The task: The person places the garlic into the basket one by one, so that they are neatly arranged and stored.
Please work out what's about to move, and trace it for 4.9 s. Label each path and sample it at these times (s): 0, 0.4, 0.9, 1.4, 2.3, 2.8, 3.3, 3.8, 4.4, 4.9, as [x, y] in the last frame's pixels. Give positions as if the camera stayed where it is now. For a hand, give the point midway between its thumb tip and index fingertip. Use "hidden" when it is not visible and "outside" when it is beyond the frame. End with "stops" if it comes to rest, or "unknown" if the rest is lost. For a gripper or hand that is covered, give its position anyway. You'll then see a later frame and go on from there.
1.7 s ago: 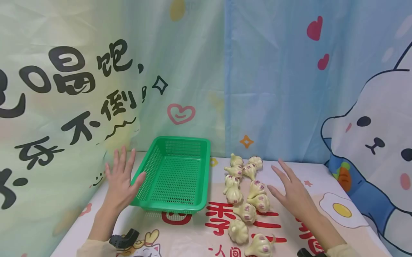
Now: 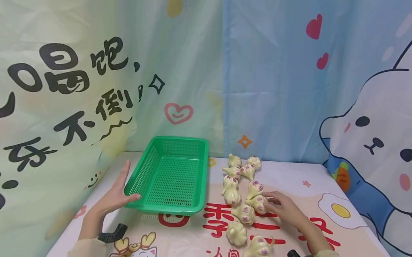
left hand: [144, 176] [144, 177] [139, 183] stops

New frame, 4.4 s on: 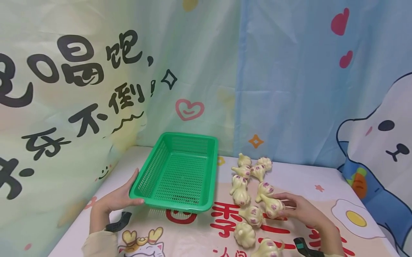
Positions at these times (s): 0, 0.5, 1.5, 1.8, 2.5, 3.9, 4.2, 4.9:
white garlic bulb with purple streaks: [274, 207] [273, 203] [264, 190] [256, 188] [240, 179] [205, 156] [202, 155] [193, 155]
right hand: [276, 201] [275, 199] [269, 185] [261, 186] [246, 178] [212, 154] [208, 152] [199, 152]

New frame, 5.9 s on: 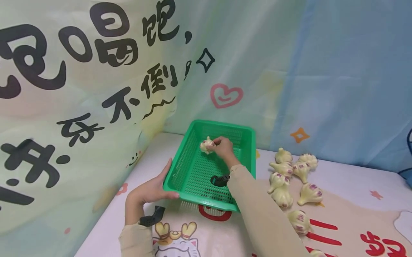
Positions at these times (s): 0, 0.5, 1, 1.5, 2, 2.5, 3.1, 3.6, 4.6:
right hand: [215, 145] [211, 145] [210, 144] [210, 143] [210, 143] [216, 140] [236, 147] [299, 174] [327, 186]

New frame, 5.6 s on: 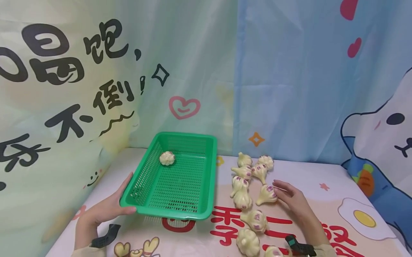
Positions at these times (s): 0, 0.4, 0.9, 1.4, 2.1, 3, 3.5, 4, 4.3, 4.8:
white garlic bulb with purple streaks: [268, 194] [266, 199] [266, 200] [265, 202] [265, 204] [268, 204] [270, 198] [272, 192] [275, 187] [279, 181]
right hand: [277, 183] [275, 188] [272, 186] [270, 190] [268, 195] [270, 197] [273, 192] [276, 188] [279, 184] [286, 177]

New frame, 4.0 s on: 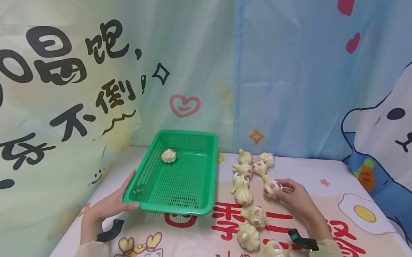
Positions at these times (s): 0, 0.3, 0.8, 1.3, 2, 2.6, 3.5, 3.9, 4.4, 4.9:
white garlic bulb with purple streaks: [272, 188] [275, 183] [279, 177] [279, 173] [276, 172] [273, 171] [260, 173] [253, 176] [244, 177] [233, 172]
right hand: [277, 184] [280, 180] [286, 174] [287, 171] [285, 169] [282, 168] [268, 172] [261, 174] [252, 175] [239, 169]

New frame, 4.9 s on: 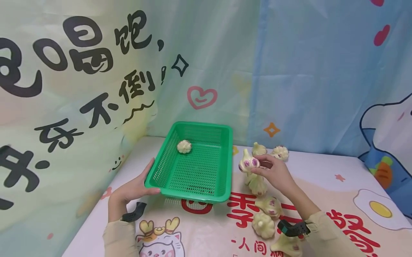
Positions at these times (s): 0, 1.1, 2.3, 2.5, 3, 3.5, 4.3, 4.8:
white garlic bulb with purple streaks: [248, 164] [211, 150] [200, 151] [200, 150] [199, 149] [198, 148] [199, 148] [202, 148]
right hand: [255, 162] [220, 147] [206, 148] [207, 146] [207, 146] [206, 146] [207, 145] [208, 139]

